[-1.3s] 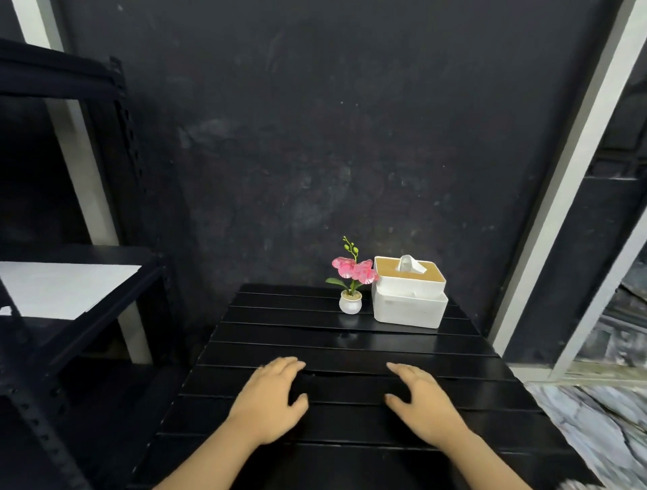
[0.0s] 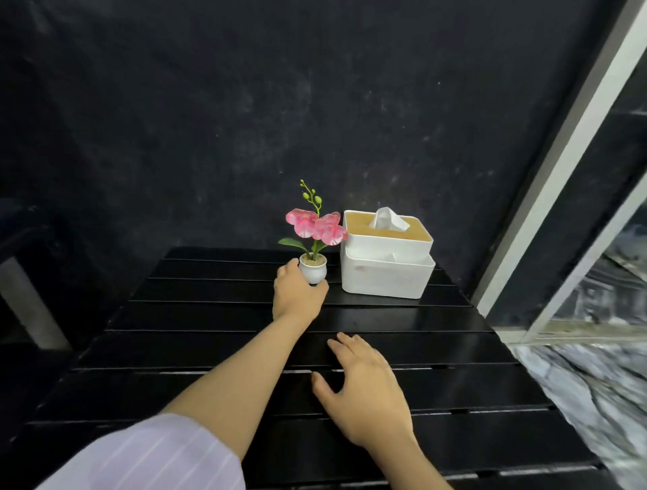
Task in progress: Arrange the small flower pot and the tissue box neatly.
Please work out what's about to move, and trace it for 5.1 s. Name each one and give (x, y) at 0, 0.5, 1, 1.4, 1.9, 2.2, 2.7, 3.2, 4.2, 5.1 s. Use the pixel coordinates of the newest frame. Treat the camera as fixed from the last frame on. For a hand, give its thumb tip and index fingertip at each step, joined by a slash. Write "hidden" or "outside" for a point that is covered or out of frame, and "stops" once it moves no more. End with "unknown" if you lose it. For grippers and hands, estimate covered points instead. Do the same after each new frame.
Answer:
small white pot with pink orchid: (313, 268) (314, 266) (285, 297) (247, 336) (257, 343) (261, 343) (262, 347) (255, 347) (258, 341) (258, 341)
left hand: (324, 280)/(299, 261) (323, 263)/(301, 261) (301, 293)/(283, 289) (272, 331)/(250, 325) (279, 344)/(256, 321) (281, 347)/(256, 322) (283, 348)/(251, 332) (276, 346)/(246, 330) (275, 396)/(230, 345) (398, 298)/(371, 259)
right hand: (314, 369)/(327, 329) (313, 369)/(326, 331) (314, 368)/(326, 330) (313, 370)/(326, 334) (313, 370)/(328, 334) (313, 370)/(328, 334) (313, 371)/(328, 334) (313, 370)/(328, 334) (319, 381)/(329, 337) (433, 320)/(439, 281)

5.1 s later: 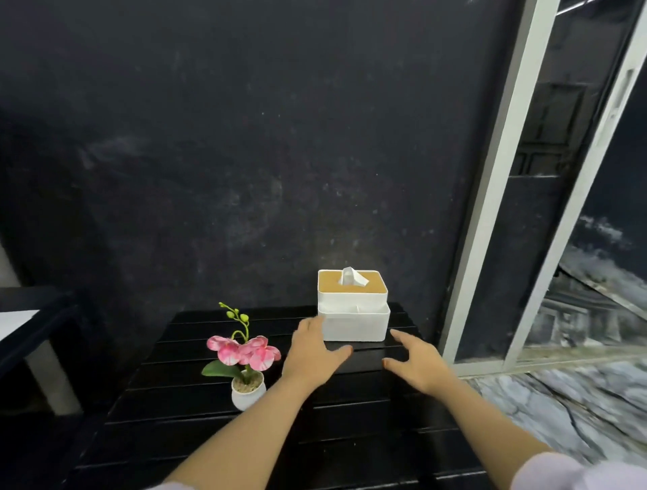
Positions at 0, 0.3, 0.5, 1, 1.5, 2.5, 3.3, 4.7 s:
white tissue box with wooden lid: (353, 305) (354, 304) (352, 304) (362, 315) (364, 354) (358, 404) (349, 390) (341, 350)
left hand: (351, 345)/(331, 315) (350, 319)/(330, 290) (347, 315)/(324, 286) (352, 323)/(331, 293) (350, 370)/(328, 323) (340, 434)/(310, 368) (330, 420)/(303, 360) (328, 369)/(301, 329)
right hand: (381, 360)/(387, 327) (369, 328)/(381, 294) (361, 320)/(375, 283) (369, 332)/(390, 302) (371, 380)/(398, 340) (372, 448)/(402, 385) (368, 433)/(395, 365) (360, 375)/(378, 325)

